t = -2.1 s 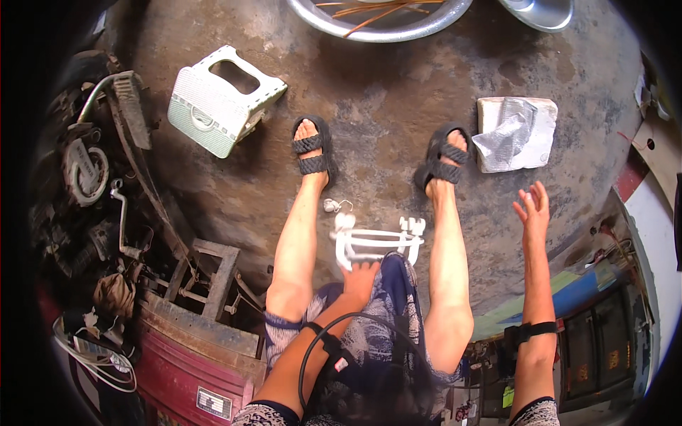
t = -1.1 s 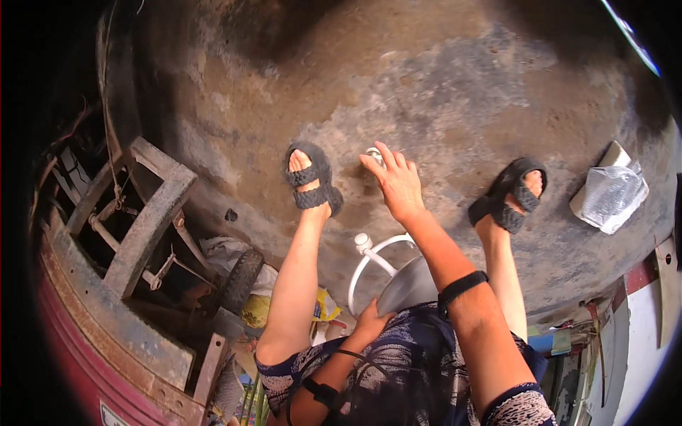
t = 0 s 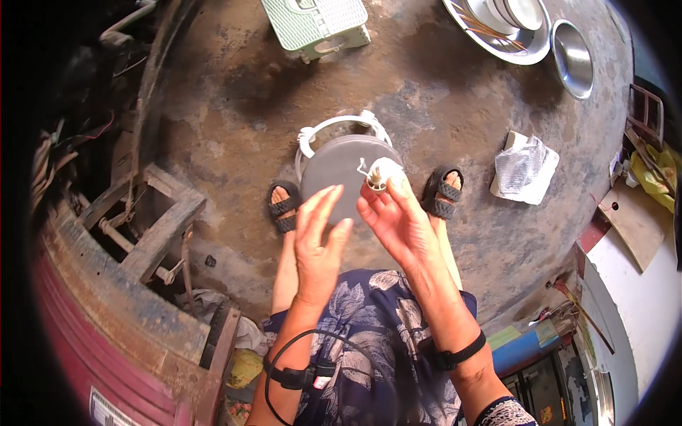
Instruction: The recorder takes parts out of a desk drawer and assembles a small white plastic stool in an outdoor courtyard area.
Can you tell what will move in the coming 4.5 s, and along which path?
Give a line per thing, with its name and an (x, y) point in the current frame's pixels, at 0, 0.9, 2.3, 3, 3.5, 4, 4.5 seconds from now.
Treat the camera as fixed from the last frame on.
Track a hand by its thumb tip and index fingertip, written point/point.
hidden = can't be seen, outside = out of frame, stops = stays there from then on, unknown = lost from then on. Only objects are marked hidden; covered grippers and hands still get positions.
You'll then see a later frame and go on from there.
white caster wheel: (384, 175) (411, 402) hidden outside hidden hidden hidden
left hand: (347, 220)/(337, 190) (410, 423)/(420, 360) unknown
right hand: (395, 184)/(386, 165) (472, 382)/(487, 356) unknown

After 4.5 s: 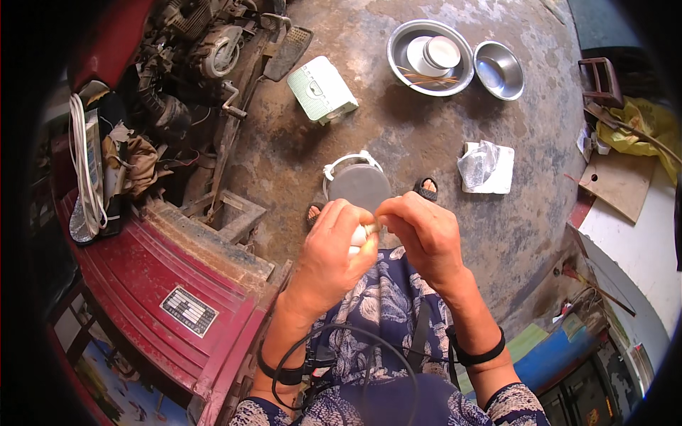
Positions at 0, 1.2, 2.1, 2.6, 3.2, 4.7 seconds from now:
white caster wheel: (357, 236) (350, 236) (367, 265) (359, 256) (368, 244) hidden
left hand: (370, 236)/(368, 223) (363, 240)/(357, 230) (372, 266)/(372, 254) (370, 255)/(362, 246) (371, 245)/(366, 239) (385, 237)/(388, 224)
right hand: (385, 217)/(389, 211) (376, 249)/(376, 245) (381, 250)/(381, 246) (390, 252)/(388, 244) (381, 234)/(386, 231) (394, 229)/(385, 227)

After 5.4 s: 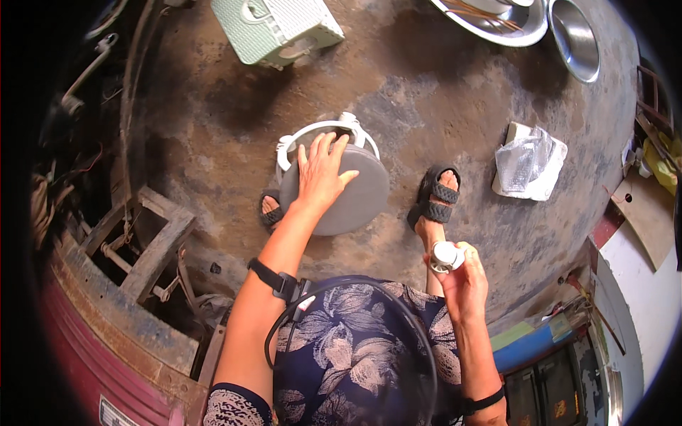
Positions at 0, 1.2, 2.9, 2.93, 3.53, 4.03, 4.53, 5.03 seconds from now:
white rolling stool with gray round seat: (339, 183) (359, 385) hidden hidden hidden hidden outside outside
white caster wheel: (447, 257) outside outside outside outside outside outside outside
left hand: (353, 173)/(344, 137) (205, 280)/(198, 232) outside outside outside outside outside outside
right hand: (470, 250)/(459, 245) outside outside outside outside outside outside outside

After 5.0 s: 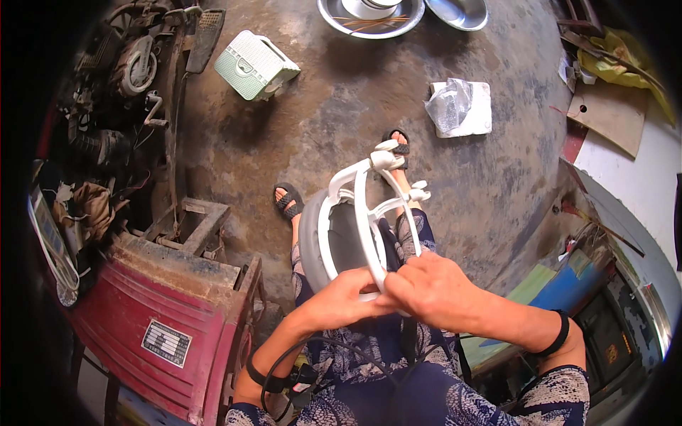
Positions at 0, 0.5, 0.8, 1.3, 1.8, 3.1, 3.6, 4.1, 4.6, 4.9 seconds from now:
white rolling stool with gray round seat: (352, 229) (350, 230) (350, 229) (348, 220) (336, 215) (363, 243) (359, 239) (320, 210) (334, 226) (346, 238)
white caster wheel: (420, 281) (427, 297) (432, 308) (436, 289) (429, 278) (438, 343) (441, 351) (434, 308) (426, 321) (433, 329)
left hand: (394, 309)/(398, 290) (398, 324)/(401, 296) (407, 326)/(407, 302) (417, 311)/(414, 291) (418, 300)/(411, 277) (400, 356)/(397, 326) (404, 371)/(399, 337) (392, 341)/(387, 310) (386, 348)/(379, 319) (391, 357)/(385, 327)
right hand: (394, 298)/(399, 283) (393, 268)/(395, 253) (398, 246)/(399, 243) (427, 226)/(423, 221) (437, 213)/(429, 207) (430, 352)/(429, 326) (423, 373)/(424, 344) (457, 308)/(422, 289) (421, 345)/(416, 310) (431, 360)/(411, 320)

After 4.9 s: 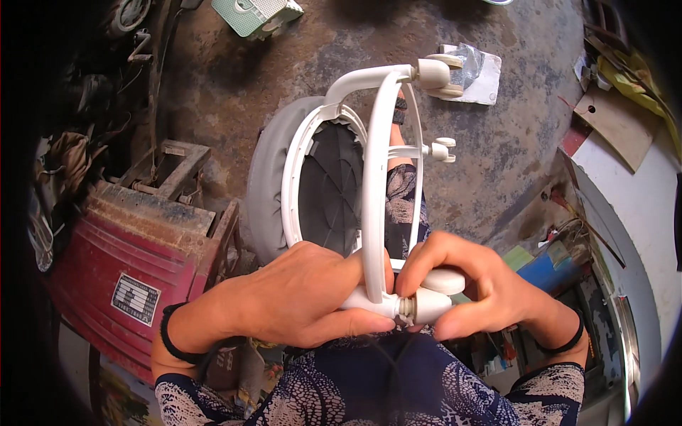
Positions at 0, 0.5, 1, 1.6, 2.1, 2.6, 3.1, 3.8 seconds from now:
white rolling stool with gray round seat: (336, 181) (343, 161) (361, 189) (347, 193) (308, 166) (286, 151) (318, 160) (283, 157)
white caster wheel: (432, 299) (444, 293) (441, 331) (432, 299) (427, 247) (405, 214) (419, 340) (391, 272)
left hand: (378, 326)/(373, 290) (386, 320)/(385, 274) (404, 291)/(388, 268) (409, 248)/(378, 251) (387, 218)/(366, 213) (358, 228)/(363, 219) (397, 303)/(362, 277) (362, 215)/(339, 219)
right hand: (428, 336)/(407, 285) (424, 325)/(421, 289) (409, 345)/(409, 341) (402, 311)/(407, 287) (420, 204)/(402, 219) (422, 230)/(409, 183) (390, 342)/(378, 296) (372, 243)/(358, 235)

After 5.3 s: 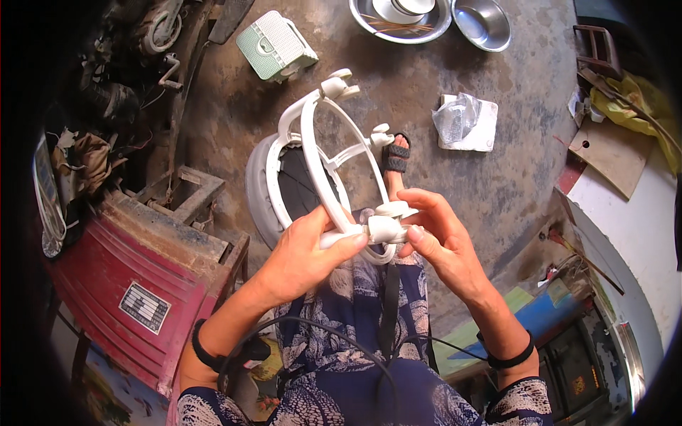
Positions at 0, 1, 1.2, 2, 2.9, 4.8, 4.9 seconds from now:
white rolling stool with gray round seat: (311, 179) (331, 156) (331, 157) (342, 248) (334, 228) (230, 119) (231, 115)
white caster wheel: (389, 225) (412, 236) (426, 266) (423, 325) hidden hidden hidden
pale green folding step stool: (275, 47) (275, 47) (275, 47) (275, 47) (275, 47) (336, 93) (338, 97)
left hand: (361, 239)/(353, 228) (378, 249)/(364, 230) (387, 277)/(367, 257) (400, 359)/(378, 334) (401, 337)/(380, 312) (274, 107)/(269, 102) (279, 102)/(274, 96)
right hand: (410, 228)/(402, 197) (395, 255)/(403, 219) (403, 278)/(414, 246) (424, 347)/(390, 326) (422, 328)/(385, 290) (365, 123)/(371, 103) (369, 130)/(376, 110)

